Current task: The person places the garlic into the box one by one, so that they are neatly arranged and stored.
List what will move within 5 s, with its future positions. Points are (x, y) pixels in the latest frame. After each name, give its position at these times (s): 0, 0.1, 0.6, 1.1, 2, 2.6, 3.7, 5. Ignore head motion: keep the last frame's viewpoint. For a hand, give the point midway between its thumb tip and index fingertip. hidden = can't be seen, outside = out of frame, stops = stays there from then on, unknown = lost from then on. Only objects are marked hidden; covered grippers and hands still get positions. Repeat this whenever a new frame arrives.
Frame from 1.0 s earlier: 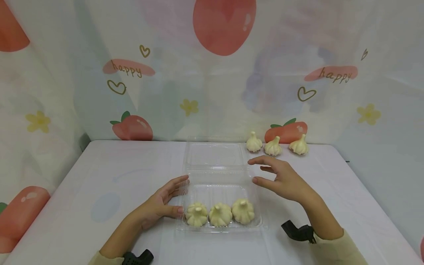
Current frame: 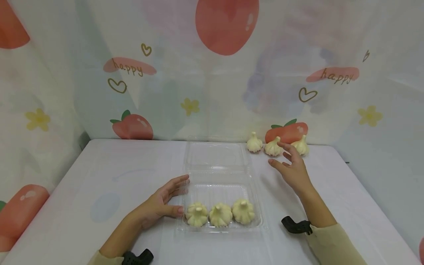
white garlic bulb: (273, 148) (273, 148) (273, 148) (270, 152) (264, 156) (261, 157) (257, 155) (247, 166)
right hand: (280, 151) (282, 149) (283, 144) (276, 151) (272, 153) (269, 151) (265, 148) (254, 161)

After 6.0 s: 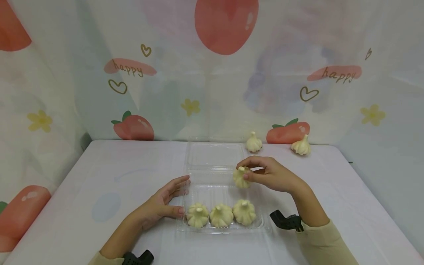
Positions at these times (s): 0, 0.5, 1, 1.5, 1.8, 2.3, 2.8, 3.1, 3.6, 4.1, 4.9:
white garlic bulb: (242, 177) (240, 184) (238, 190) stops
right hand: (249, 174) (246, 179) (245, 184) (248, 187) (248, 190) (248, 186) (253, 168) (257, 159) (264, 150) (270, 145) (275, 141)

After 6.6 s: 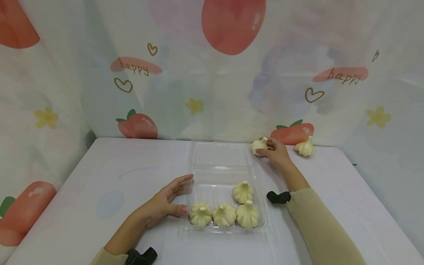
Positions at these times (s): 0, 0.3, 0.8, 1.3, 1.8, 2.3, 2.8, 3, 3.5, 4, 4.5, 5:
white garlic bulb: (260, 146) (262, 146) (266, 147) (267, 145) (262, 146) (251, 152) (247, 157) (242, 165) (233, 179) (226, 190) (224, 194) (220, 194)
right hand: (265, 144) (268, 144) (272, 145) (272, 144) (268, 146) (258, 152) (253, 159) (248, 166) (239, 181) (233, 193) (230, 194) (229, 195)

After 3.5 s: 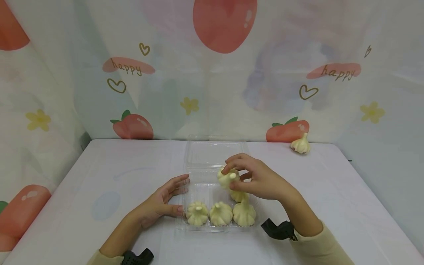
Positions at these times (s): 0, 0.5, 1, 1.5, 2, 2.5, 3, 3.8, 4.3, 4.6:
white garlic bulb: (228, 177) (221, 189) (219, 193) stops
right hand: (234, 180) (227, 192) (225, 193) (224, 194) (225, 189) (227, 184) (239, 176) (268, 147) (281, 140) (287, 139)

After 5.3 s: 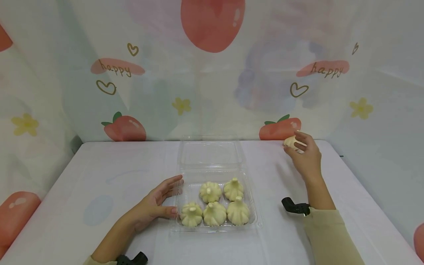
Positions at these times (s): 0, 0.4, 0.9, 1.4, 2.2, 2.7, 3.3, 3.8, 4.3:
white garlic bulb: (293, 143) (293, 141) (293, 141) (293, 141) (287, 144) (268, 136) (233, 139) (199, 166) (190, 186)
right hand: (297, 138) (301, 140) (306, 140) (302, 137) (296, 137) (276, 131) (239, 136) (204, 166) (196, 188)

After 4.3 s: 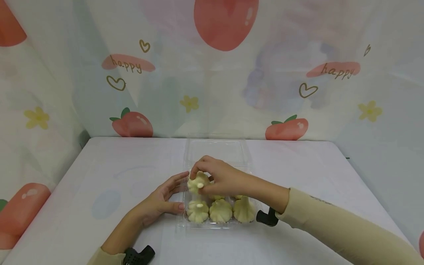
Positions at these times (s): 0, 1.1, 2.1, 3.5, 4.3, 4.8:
left hand: (195, 188) (195, 188) (195, 188) (193, 185) (189, 177) (192, 221)
right hand: (204, 185) (214, 172) (264, 152) (264, 161) (270, 179) (270, 179)

